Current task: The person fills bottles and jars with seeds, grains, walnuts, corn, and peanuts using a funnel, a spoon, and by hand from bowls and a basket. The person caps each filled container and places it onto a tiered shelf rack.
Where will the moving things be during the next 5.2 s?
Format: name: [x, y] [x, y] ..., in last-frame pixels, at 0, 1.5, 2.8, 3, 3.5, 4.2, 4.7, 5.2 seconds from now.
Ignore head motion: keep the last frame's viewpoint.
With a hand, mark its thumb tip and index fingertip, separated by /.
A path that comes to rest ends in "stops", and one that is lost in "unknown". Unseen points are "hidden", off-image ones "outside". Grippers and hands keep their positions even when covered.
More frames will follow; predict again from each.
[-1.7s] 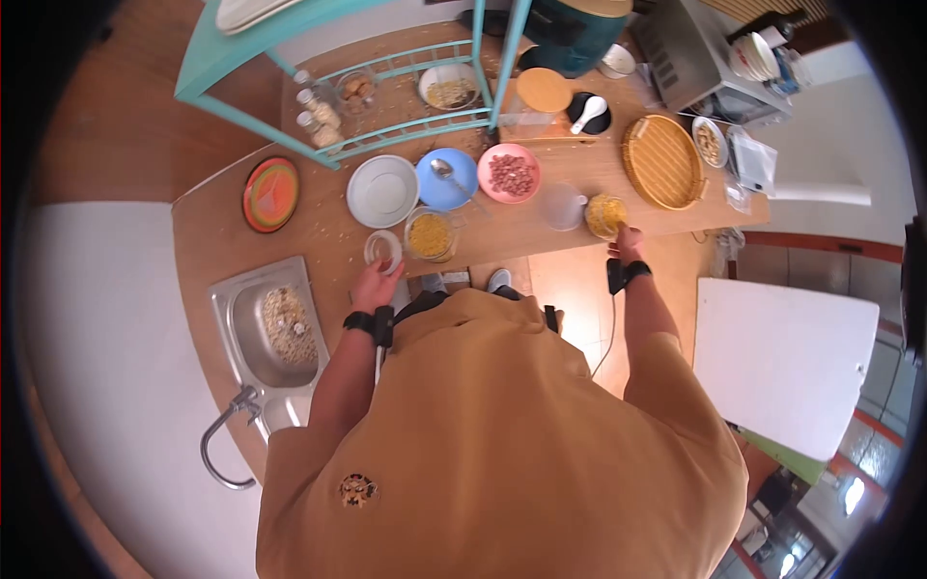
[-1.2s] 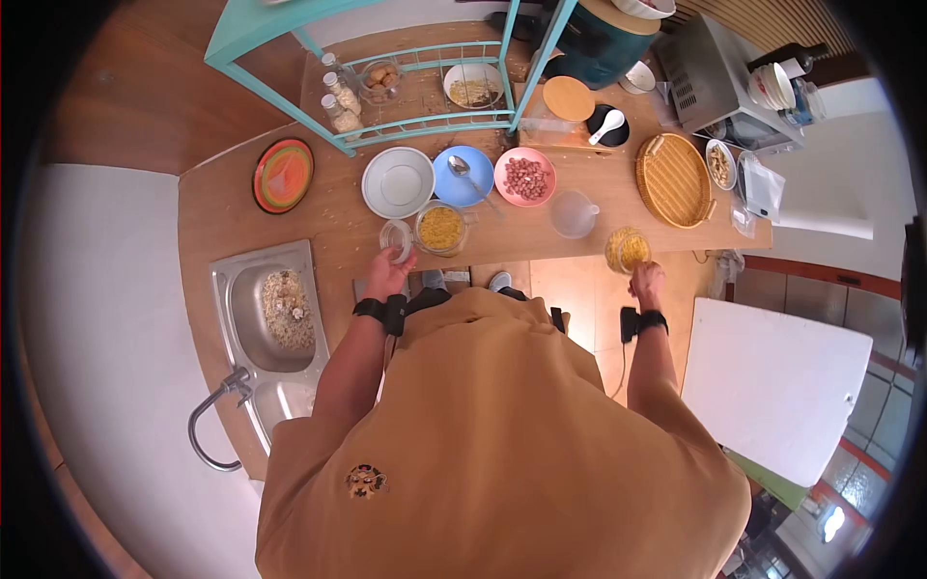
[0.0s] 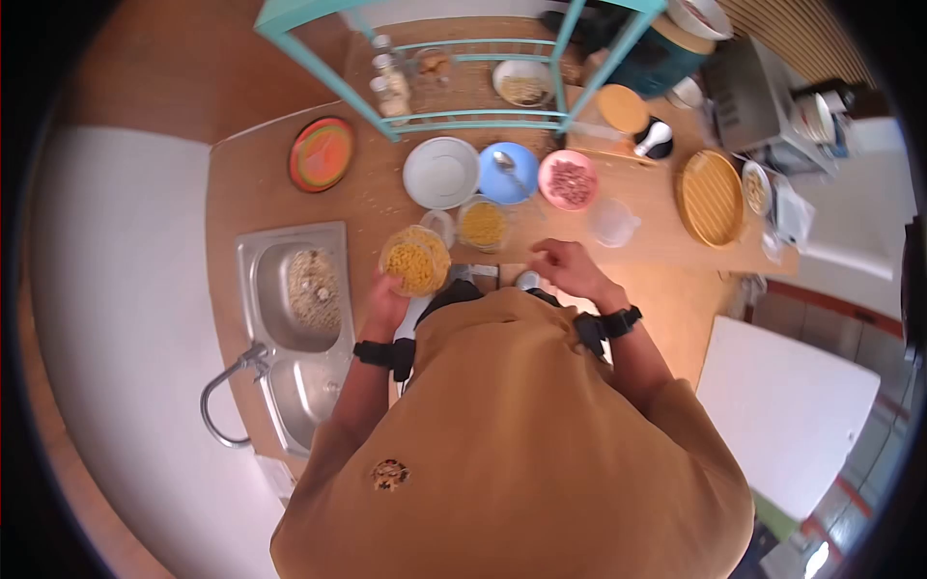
clear plastic jar of yellow corn: [414, 262] [423, 236] [425, 237] [427, 236] [434, 236] [437, 233] [418, 232] [438, 237]
long metal spoon: [514, 175] [445, 236] [513, 219] [517, 217] [462, 236] [503, 215] [514, 219] [463, 240]
left hand: [401, 277]/[409, 247] [403, 231]/[403, 219] [403, 230]/[410, 221] [403, 228]/[409, 219] [413, 229]/[417, 219] [416, 227]/[422, 215] [390, 226]/[399, 216] [418, 225]/[419, 212]
right hand: [534, 265]/[536, 254] [470, 248]/[465, 244] [542, 229]/[538, 230] [550, 236]/[544, 236] [485, 242]/[483, 241] [558, 197]/[541, 211] [541, 224]/[537, 227] [500, 246]/[494, 245]

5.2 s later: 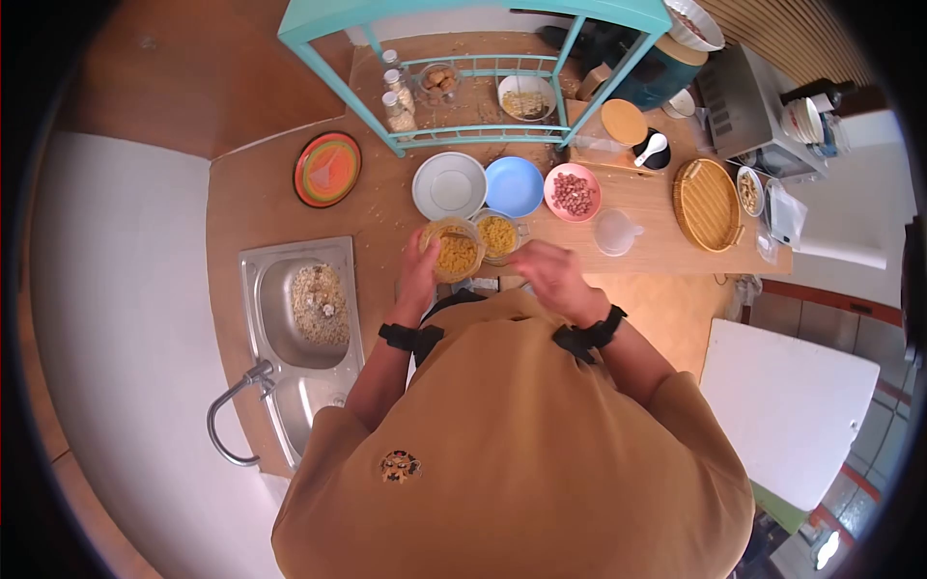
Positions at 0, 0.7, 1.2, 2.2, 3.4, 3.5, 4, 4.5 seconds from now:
clear plastic jar of yellow corn: [452, 250] [457, 251] [445, 247] [450, 256] [438, 246] [432, 248] [435, 253] [435, 255]
long metal spoon: [482, 253] [504, 240] [544, 224] [478, 252] [541, 229] [537, 232] [492, 240] [467, 248]
right hand: [522, 258]/[515, 257] [561, 222]/[541, 234] [604, 221]/[584, 227] [508, 251]/[505, 255] [599, 219]/[581, 229] [588, 222]/[572, 232] [560, 236]/[551, 248] [502, 225]/[497, 240]

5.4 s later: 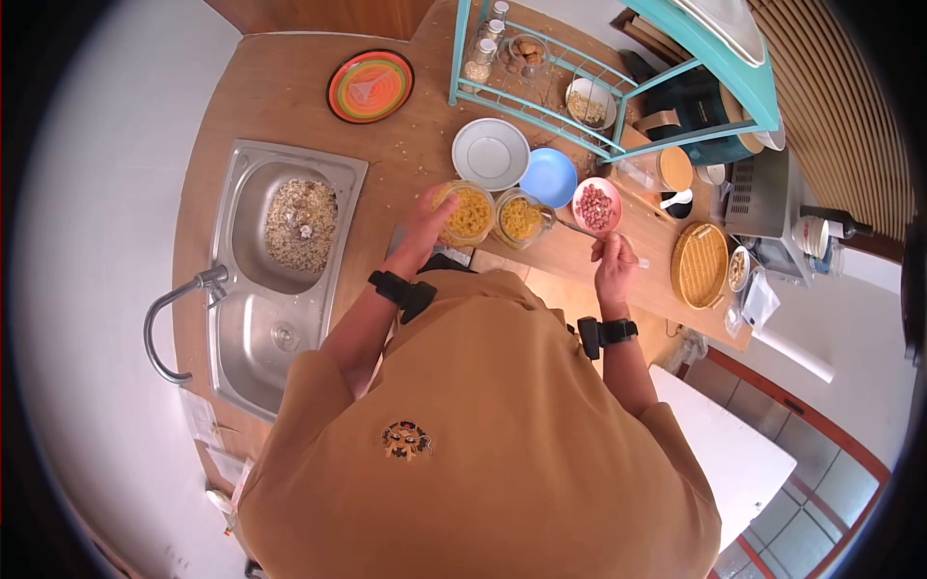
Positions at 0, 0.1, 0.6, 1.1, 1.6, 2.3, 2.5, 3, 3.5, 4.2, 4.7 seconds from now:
clear plastic jar of yellow corn: [463, 214] [463, 214] [481, 217] [485, 217] [475, 212] [479, 216] [484, 216] [485, 217] [481, 215] [470, 208] [485, 215]
long metal spoon: [571, 226] [564, 224] [516, 240] [536, 221] [576, 222] [557, 224] [523, 223] [541, 222] [567, 221] [583, 223] [521, 228]
left hand: [454, 198]/[452, 191] [453, 197]/[451, 190] [474, 201]/[469, 191] [479, 201]/[478, 190] [465, 195]/[463, 187] [472, 201]/[470, 190] [478, 203]/[473, 187] [476, 201]/[475, 189] [471, 197]/[470, 188] [459, 194]/[458, 184] [477, 204]/[473, 186]
right hand: [615, 234]/[600, 238] [604, 236]/[592, 239] [550, 242]/[543, 241] [594, 220]/[574, 226] [643, 233]/[622, 234] [612, 246]/[597, 250] [550, 244]/[545, 244] [597, 221]/[576, 226] [635, 227]/[613, 231] [618, 246]/[604, 248] [557, 232]/[548, 235]

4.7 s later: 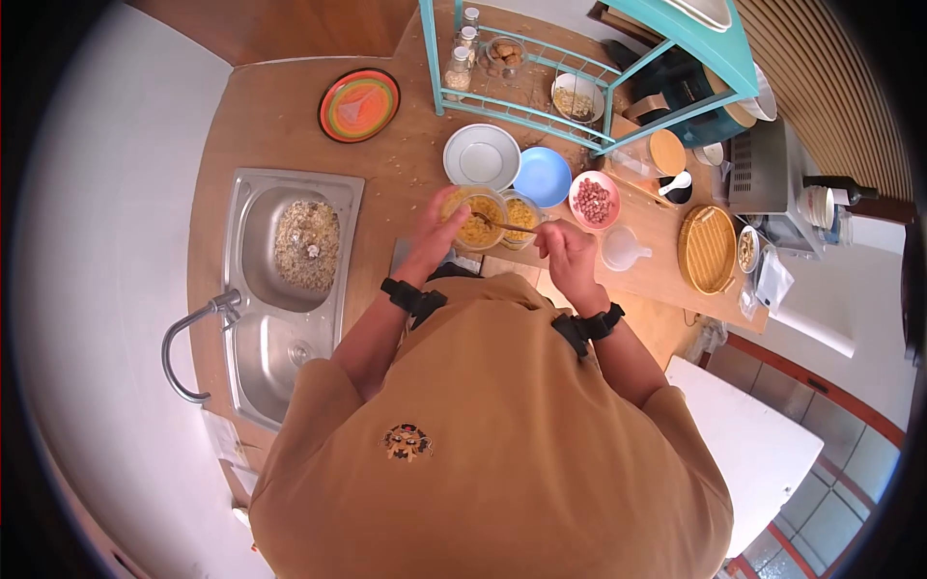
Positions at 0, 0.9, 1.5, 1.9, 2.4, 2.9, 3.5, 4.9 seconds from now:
long metal spoon: [508, 227] [544, 220] [564, 221] [522, 224] [520, 223] [549, 222] [566, 221] [551, 219]
left hand: [465, 209]/[462, 192] [460, 206]/[462, 197] [443, 201]/[445, 191] [461, 206]/[460, 196] [464, 208]/[462, 196] [462, 207]/[464, 196] [445, 202]/[446, 193] [459, 207]/[461, 196]
right hand: [544, 228]/[536, 232] [609, 213]/[587, 222] [609, 232]/[595, 237] [564, 243]/[558, 242] [570, 215]/[550, 224] [609, 216]/[588, 224] [607, 229]/[593, 233] [612, 212]/[592, 220]

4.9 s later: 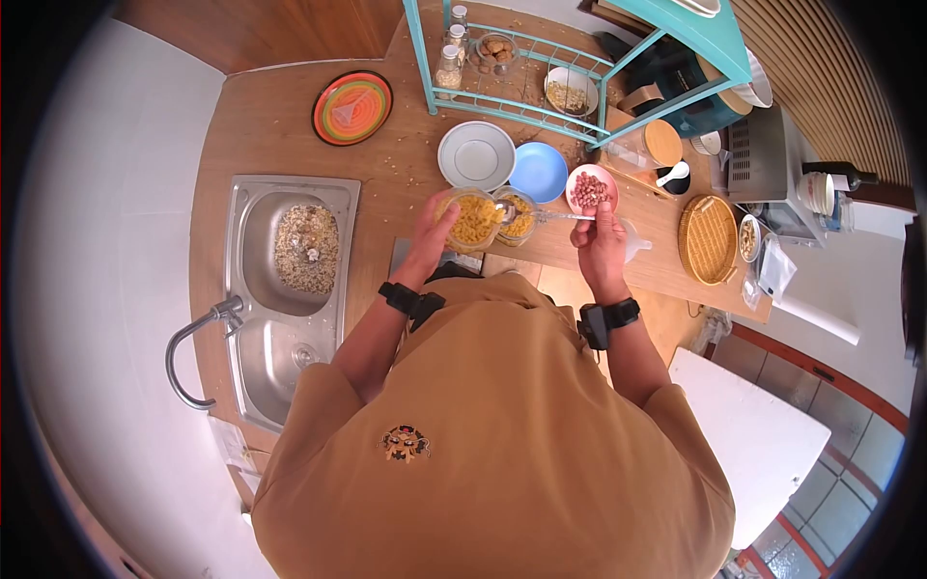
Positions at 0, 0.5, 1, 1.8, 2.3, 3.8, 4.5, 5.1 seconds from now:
long metal spoon: [546, 214] [556, 214] [520, 216] [534, 212] [567, 209] [525, 216] [567, 210] [564, 214]
right hand: [608, 205]/[588, 214] [591, 222]/[581, 227] [561, 229]/[554, 231] [593, 198]/[572, 210] [628, 206]/[609, 214] [579, 200]/[560, 212] [631, 209]/[611, 215] [607, 221]/[593, 227]

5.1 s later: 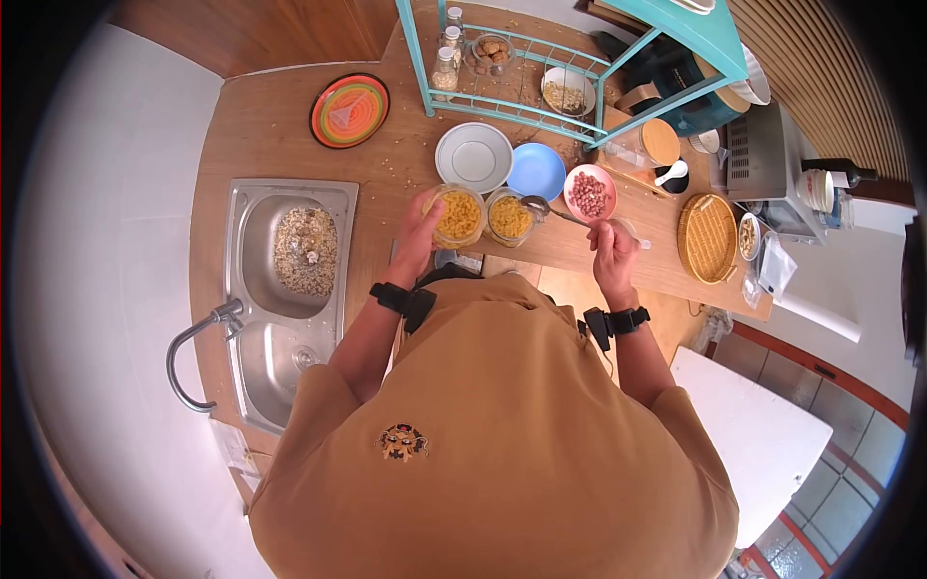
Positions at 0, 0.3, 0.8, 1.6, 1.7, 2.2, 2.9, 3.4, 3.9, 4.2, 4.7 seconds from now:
clear plastic jar of yellow corn: [455, 216] [464, 218] [471, 220] [473, 217] [467, 215] [456, 211] [472, 220] [472, 223] [459, 219] [449, 217] [472, 220]
long metal spoon: [561, 214] [532, 216] [509, 226] [549, 212] [559, 212] [558, 215] [510, 225] [530, 219] [561, 213] [557, 214] [529, 216]
left hand: [437, 202]/[440, 191] [451, 207]/[449, 193] [460, 207]/[457, 193] [458, 203]/[457, 190] [453, 202]/[454, 187] [438, 198]/[440, 186] [460, 207]/[460, 193] [460, 208]/[461, 194] [445, 204]/[445, 195] [430, 203]/[431, 194] [461, 206]/[457, 194]
right hand: [604, 221]/[590, 227] [591, 222]/[574, 227] [538, 214]/[532, 224] [608, 199]/[588, 209] [621, 201]/[601, 211] [597, 222]/[586, 228] [537, 221]/[529, 229] [586, 207]/[564, 217] [620, 206]/[600, 214] [600, 217]/[587, 223] [568, 227]/[562, 227]

